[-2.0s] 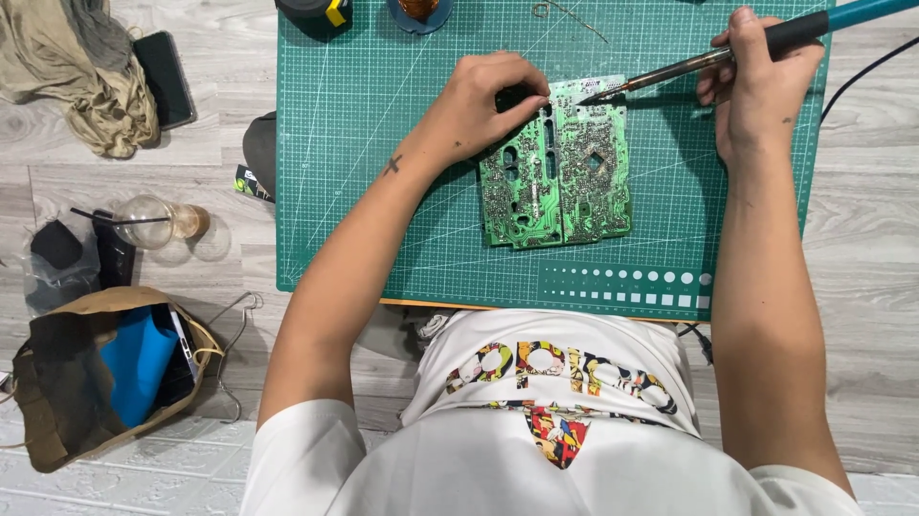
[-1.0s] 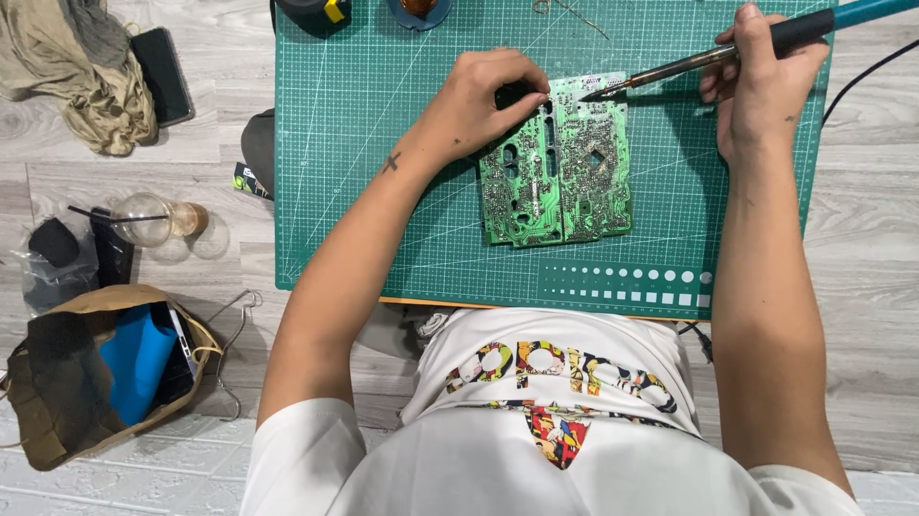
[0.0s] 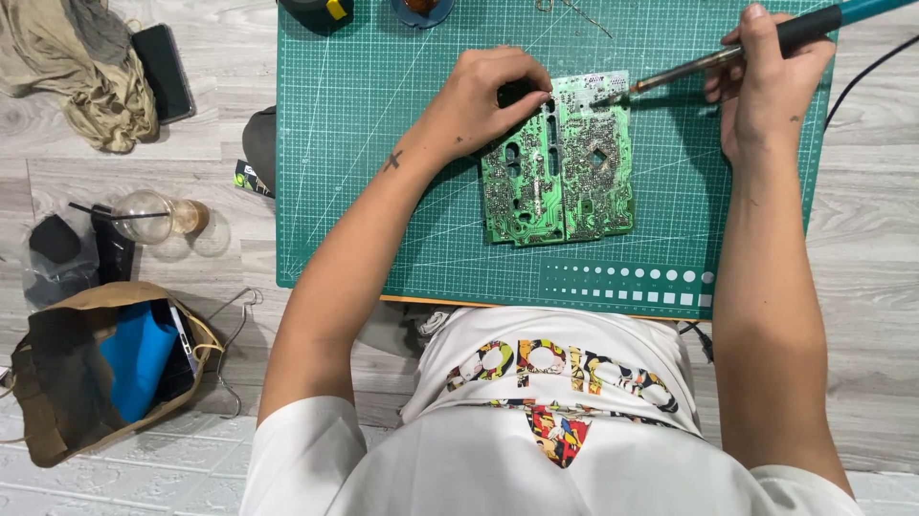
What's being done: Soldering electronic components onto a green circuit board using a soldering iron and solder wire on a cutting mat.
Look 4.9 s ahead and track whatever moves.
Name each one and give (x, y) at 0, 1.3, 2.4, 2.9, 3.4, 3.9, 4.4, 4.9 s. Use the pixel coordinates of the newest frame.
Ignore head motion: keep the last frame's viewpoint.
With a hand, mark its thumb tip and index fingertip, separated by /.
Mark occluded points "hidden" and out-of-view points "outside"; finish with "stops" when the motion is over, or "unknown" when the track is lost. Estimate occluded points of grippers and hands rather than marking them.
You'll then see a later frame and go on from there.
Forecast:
soldering iron with teal handle: (757, 46) (754, 49) (752, 48) (751, 49) (749, 50) (759, 48) (762, 47) (775, 38)
left hand: (547, 91)/(546, 94) (548, 95)/(545, 94) (548, 93)/(545, 95) (548, 94)/(545, 94) (546, 95)/(546, 95) (546, 97)/(543, 97) (545, 95)/(545, 95) (537, 79)/(540, 75)
right hand: (756, 9)/(762, 28) (753, 13)/(765, 29) (751, 14)/(766, 30) (748, 9)/(749, 32) (747, 13)/(749, 34) (752, 12)/(752, 30) (744, 15)/(738, 43) (760, 3)/(752, 31)

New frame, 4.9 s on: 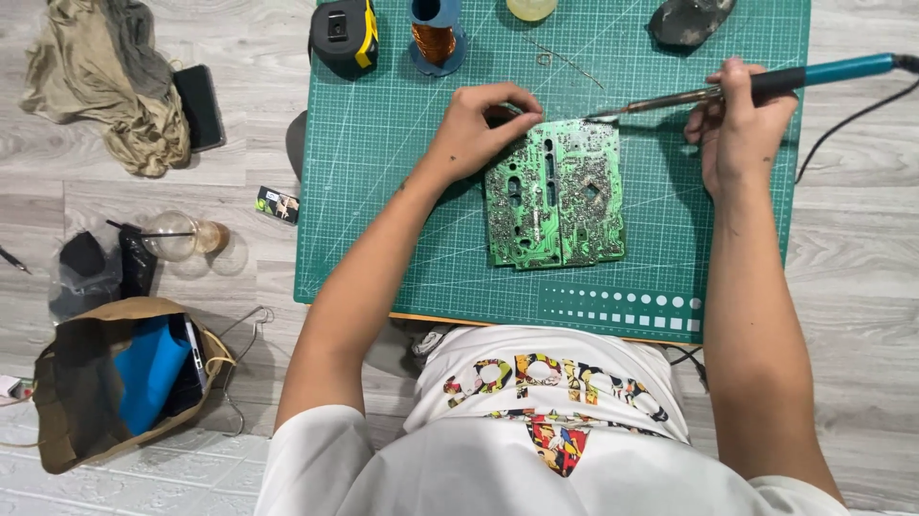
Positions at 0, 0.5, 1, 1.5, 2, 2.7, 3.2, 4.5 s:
soldering iron with teal handle: (744, 89) (722, 70) (674, 75) stops
left hand: (540, 118)/(542, 115) (521, 93)/(519, 69) (537, 113)/(532, 81) (558, 127)/(566, 91) (581, 152)/(598, 121) (573, 154)/(585, 149) (577, 159)/(585, 155) (582, 158)/(581, 161)
right hand: (732, 60)/(727, 83) (725, 68)/(699, 54) (694, 84)/(700, 98) (660, 102)/(667, 79) (591, 145)/(594, 142) (592, 143)/(595, 146) (588, 149)/(591, 155) (586, 153)/(591, 157)

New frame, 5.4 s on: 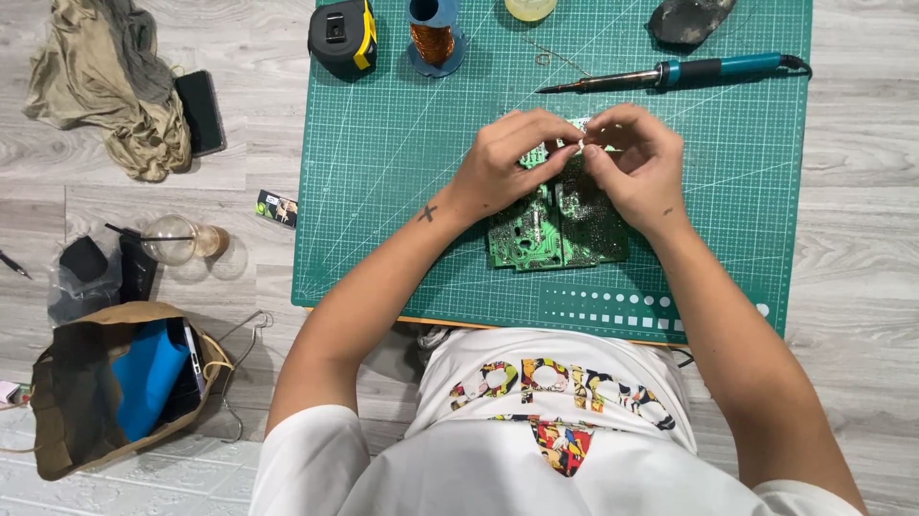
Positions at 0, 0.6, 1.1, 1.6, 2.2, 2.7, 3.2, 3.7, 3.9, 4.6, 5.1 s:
green circuit board: (556, 196) (556, 196) (556, 196) (556, 196) (556, 196) (556, 196) (556, 196) (556, 196) (556, 196) (550, 177) (556, 179)
left hand: (577, 149)/(588, 134) (576, 144)/(585, 134) (567, 139)/(581, 116) (570, 138)/(580, 130) (568, 136)/(570, 136) (559, 125)/(563, 117) (567, 137)/(568, 120) (550, 116)/(554, 108) (527, 142)/(529, 147) (454, 198)/(460, 200) (526, 126)/(528, 128)
right hand: (586, 143)/(592, 127) (583, 140)/(589, 137) (591, 132)/(593, 122) (585, 131)/(589, 125) (584, 133)/(589, 134) (598, 124)/(601, 125) (591, 126)/(593, 127) (620, 118)/(603, 109) (610, 135)/(595, 105) (661, 190)/(644, 156) (679, 91)/(680, 64)

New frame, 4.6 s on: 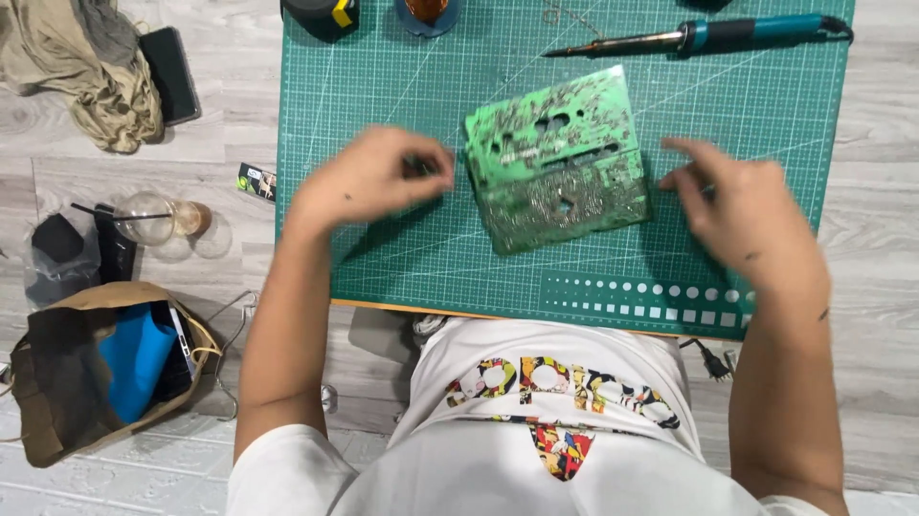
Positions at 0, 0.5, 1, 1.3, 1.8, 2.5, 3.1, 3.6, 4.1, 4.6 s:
soldering iron with teal handle: (694, 37) (691, 41) (868, 91) (855, 135) (770, 225) (767, 144) (766, 159) (766, 159) (763, 162) (770, 157)
green circuit board: (557, 161) (565, 165) (565, 165) (565, 165) (577, 156) (559, 151) stops
left hand: (449, 185)/(455, 186) (531, 101)/(533, 103) (582, 69)/(586, 77) (659, 76)/(671, 69) (501, 84)/(497, 95) (553, 122)/(555, 124) (573, 161)/(574, 155) (575, 159)/(575, 157) (573, 158)/(584, 150) (580, 164)/(585, 149)
right hand: (680, 175)/(663, 136) (706, 58)/(709, 26) outside/(897, 65) (909, 102)/(843, 120) (795, 199)/(764, 211) (759, 132)/(757, 129) (768, 138)/(748, 144) (766, 136)/(748, 148) (761, 140)/(741, 150) (771, 136)/(750, 146)

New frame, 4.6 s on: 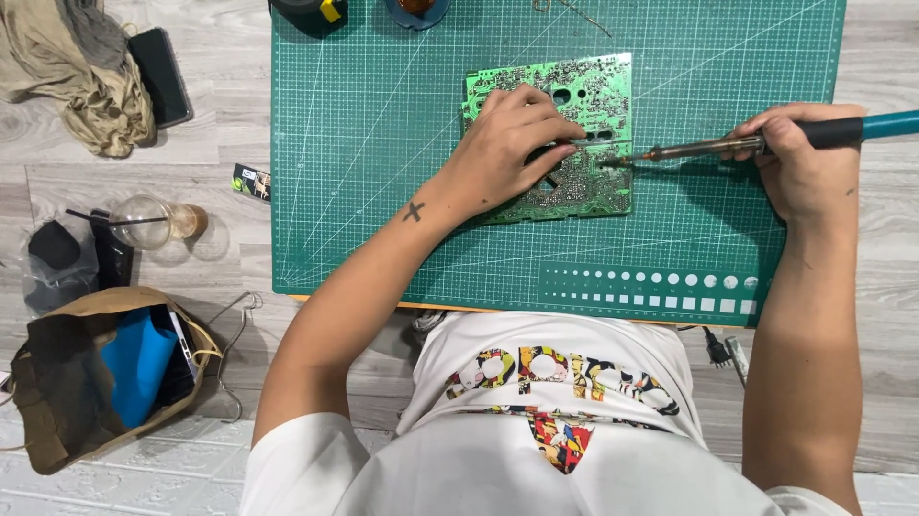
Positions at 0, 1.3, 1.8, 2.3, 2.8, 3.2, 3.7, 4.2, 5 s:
soldering iron with teal handle: (765, 140) (782, 135) (776, 145) (786, 138) (787, 138) (791, 137) (744, 137) (755, 90) (752, 107)
green circuit board: (554, 139) (554, 139) (552, 144) (554, 169) (554, 169) (554, 169) (547, 167) (506, 100) (539, 105)
left hand: (574, 154)/(578, 138) (565, 139)/(564, 133) (536, 105)/(544, 105) (547, 114)/(550, 115) (552, 119)/(552, 118) (540, 107)/(540, 102) (503, 109)/(503, 111) (491, 75)/(491, 77) (556, 126)/(553, 118)
right hand: (766, 118)/(745, 130) (789, 105)/(763, 125) (778, 116)/(761, 138) (797, 109)/(773, 133) (794, 109)/(771, 134) (797, 109)/(776, 131) (732, 116)/(708, 151) (745, 57)/(730, 87) (747, 75)/(728, 108)

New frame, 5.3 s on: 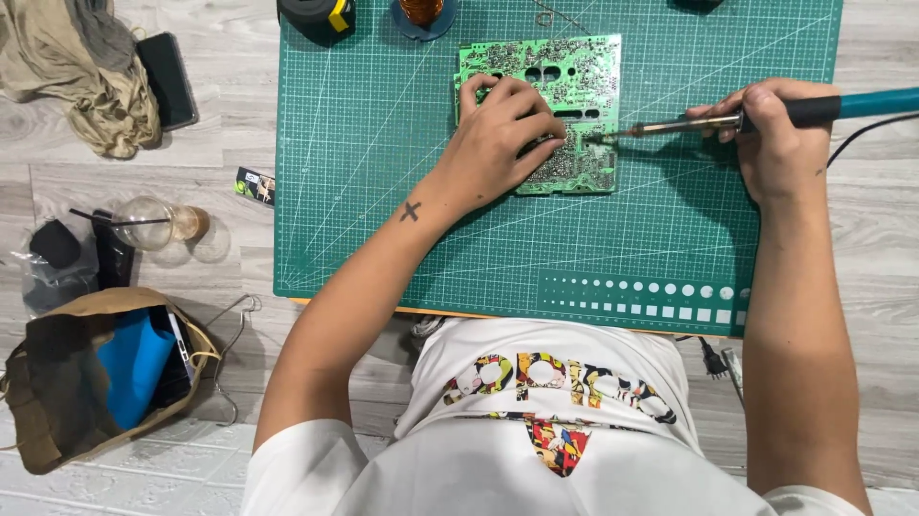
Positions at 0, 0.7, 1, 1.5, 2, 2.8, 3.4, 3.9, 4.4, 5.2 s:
soldering iron with teal handle: (750, 119) (728, 70) (694, 56) (694, 56) (694, 56) (694, 56) (694, 56) (694, 56) (694, 56) (777, 49)
left hand: (562, 141)/(558, 137) (545, 112)/(542, 115) (538, 105)/(537, 107) (571, 140)/(571, 135) (607, 184)/(626, 151) outside outside (608, 141)/(617, 103) (579, 121)/(586, 103) (582, 140)/(579, 137)
right hand: (746, 87)/(728, 119) (728, 68)/(713, 63) (714, 95)/(676, 64) (621, 138)/(618, 106) (614, 129)/(619, 128) (628, 114)/(631, 117) (626, 112)/(629, 115) (622, 118)/(622, 118) (714, 77)/(740, 26) (830, 33)/(887, 13)

